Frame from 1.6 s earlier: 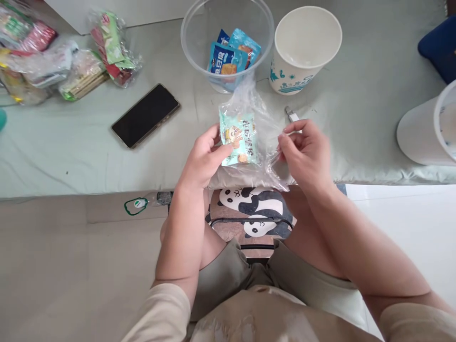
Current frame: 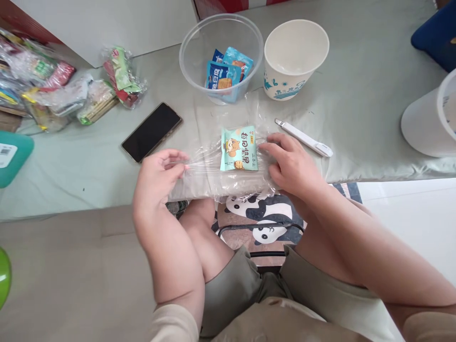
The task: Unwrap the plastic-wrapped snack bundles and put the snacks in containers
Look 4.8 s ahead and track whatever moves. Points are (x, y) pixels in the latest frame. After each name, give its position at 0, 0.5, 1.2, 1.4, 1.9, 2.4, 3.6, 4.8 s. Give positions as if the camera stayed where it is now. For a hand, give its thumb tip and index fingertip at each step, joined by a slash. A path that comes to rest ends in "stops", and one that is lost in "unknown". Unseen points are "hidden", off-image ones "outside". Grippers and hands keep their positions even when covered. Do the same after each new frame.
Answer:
mint green snack packet: (239, 149) (239, 148) (258, 144) (278, 113) (223, 58) stops
clear plastic wrap sheet: (224, 157) (216, 157) (219, 155) (226, 154) (219, 153) (217, 155) (223, 151) (247, 156)
left hand: (186, 167)/(187, 157) (189, 133)/(194, 144) (178, 136)/(182, 147) (180, 135)/(185, 146) (175, 134)/(182, 147) (167, 136)/(173, 149) (163, 136)/(168, 146) (196, 179)/(194, 175)
right hand: (276, 162)/(258, 147) (250, 162)/(235, 157) (249, 158)/(240, 122) (243, 128)/(245, 68) (250, 126)/(244, 96) (265, 134)/(262, 128) (283, 194)/(288, 200) (319, 114)/(331, 104)

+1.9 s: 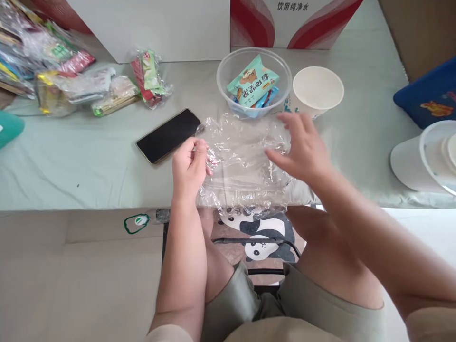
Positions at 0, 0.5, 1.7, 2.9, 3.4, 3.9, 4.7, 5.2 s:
clear plastic wrap sheet: (242, 163) (238, 165) (241, 162) (275, 170) (242, 174) (262, 174) (254, 178) (249, 176)
left hand: (204, 140)/(207, 153) (196, 141)/(198, 155) (187, 140)/(193, 151) (227, 187)/(223, 182) unknown
right hand: (274, 143)/(273, 116) (284, 151)/(280, 146) (300, 209)/(302, 215) (338, 142)/(347, 135) (301, 170)/(300, 147) (327, 184)/(332, 152) (306, 157)/(309, 160) (296, 165)/(296, 166)

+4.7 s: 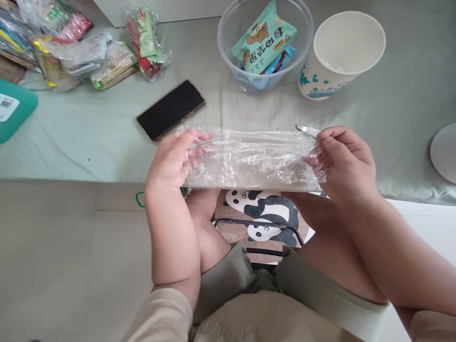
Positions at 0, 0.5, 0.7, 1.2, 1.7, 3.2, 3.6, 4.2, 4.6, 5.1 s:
clear plastic wrap sheet: (253, 159) (247, 156) (246, 155) (250, 155) (255, 166) (270, 144) (265, 155) (274, 141) (272, 165) (263, 169)
left hand: (197, 120)/(202, 141) (181, 117)/(198, 135) (174, 112)/(198, 136) (200, 133)/(202, 131) (219, 150)/(222, 147) (245, 127)/(239, 134) (257, 160)/(256, 144) (242, 150)/(250, 153) (243, 141)/(234, 149) (239, 140)/(230, 146)
right hand: (316, 137)/(320, 140) (303, 146)/(303, 147) (311, 143)/(309, 141) (316, 149)/(316, 132) (270, 162)/(266, 136) (289, 143)/(278, 129) (283, 147)/(278, 132) (296, 143)/(297, 142) (293, 158)/(294, 165) (298, 139)/(294, 131)

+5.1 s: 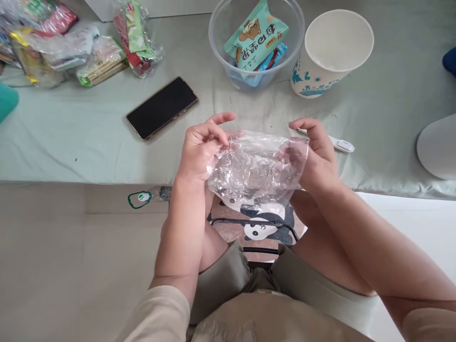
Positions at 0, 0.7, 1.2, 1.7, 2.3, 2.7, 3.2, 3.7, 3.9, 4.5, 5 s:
clear plastic wrap sheet: (256, 167) (264, 196) (266, 138) (262, 129) (259, 124) (255, 114) (261, 121) (247, 116) (245, 123) (251, 130) (248, 128)
left hand: (232, 138)/(224, 144) (255, 178)/(263, 157) (250, 135)/(244, 123) (248, 129)/(238, 120) (242, 124)/(232, 117) (235, 124)/(227, 117) (244, 129)/(234, 124) (233, 120)/(223, 116) (240, 123)/(228, 117) (253, 130)/(242, 125) (243, 118)/(228, 118)
right hand: (290, 136)/(287, 129) (271, 174)/(264, 142) (328, 132)/(279, 123) (305, 124)/(296, 128) (294, 139)/(300, 147) (301, 136)/(300, 146) (284, 134)/(296, 137) (287, 136)/(299, 138) (279, 139)/(274, 150) (277, 142)/(290, 146) (285, 135)/(295, 140)

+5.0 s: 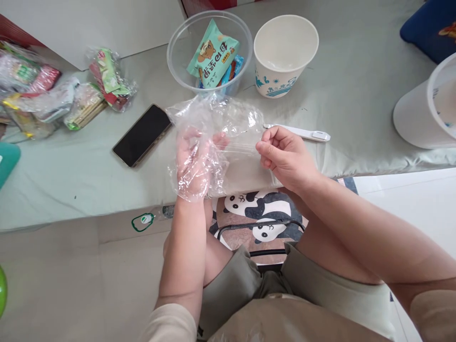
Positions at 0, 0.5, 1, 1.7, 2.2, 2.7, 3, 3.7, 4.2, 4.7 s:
clear plastic wrap sheet: (216, 143) (248, 153) (225, 147) (231, 151) (232, 167) (239, 169) (247, 168) (245, 164) (243, 164) (254, 157)
left hand: (208, 135)/(198, 136) (219, 150)/(222, 142) (206, 145)/(214, 146) (212, 156)/(218, 148) (193, 142)/(206, 157) (222, 173)/(219, 146) (239, 168)/(225, 133) (246, 172)/(248, 149) (245, 164)/(236, 135) (260, 167)/(246, 145)
right hand: (249, 143)/(265, 144) (229, 207)/(240, 183) (248, 158)/(256, 117) (245, 151)/(241, 142) (253, 146)/(255, 167) (267, 145)/(266, 130) (244, 176)/(248, 175) (246, 174)/(248, 128) (248, 166)/(252, 148) (259, 143)/(270, 161)

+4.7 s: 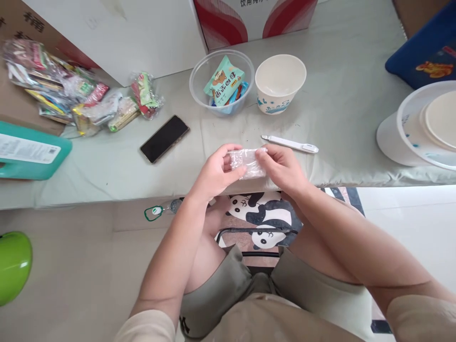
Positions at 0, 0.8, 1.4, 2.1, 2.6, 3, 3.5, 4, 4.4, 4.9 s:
clear plastic wrap sheet: (248, 162) (282, 65) hidden hidden hidden hidden (271, 90) stops
wrapped red and green snack bundle: (145, 94) (145, 94) (145, 94) (150, 92) (187, 151) (212, 150) (228, 155) (224, 154) (229, 155) (232, 152)
left hand: (252, 170)/(243, 152) (236, 133)/(242, 139) (163, 130)/(181, 135) (144, 146)/(143, 147) (187, 137)/(192, 141) (201, 135)/(214, 136) (210, 128)/(216, 131) (213, 133)/(217, 134) (220, 140)/(225, 139) (235, 158)/(232, 138)
right hand: (250, 151)/(261, 166) (287, 78)/(283, 74) (218, 44)/(231, 57) (149, 106)/(151, 81) (200, 181)/(172, 172) (224, 185)/(217, 171) (242, 181)/(234, 176) (236, 177)/(231, 174) (235, 178)/(234, 175) (235, 169)/(234, 170)

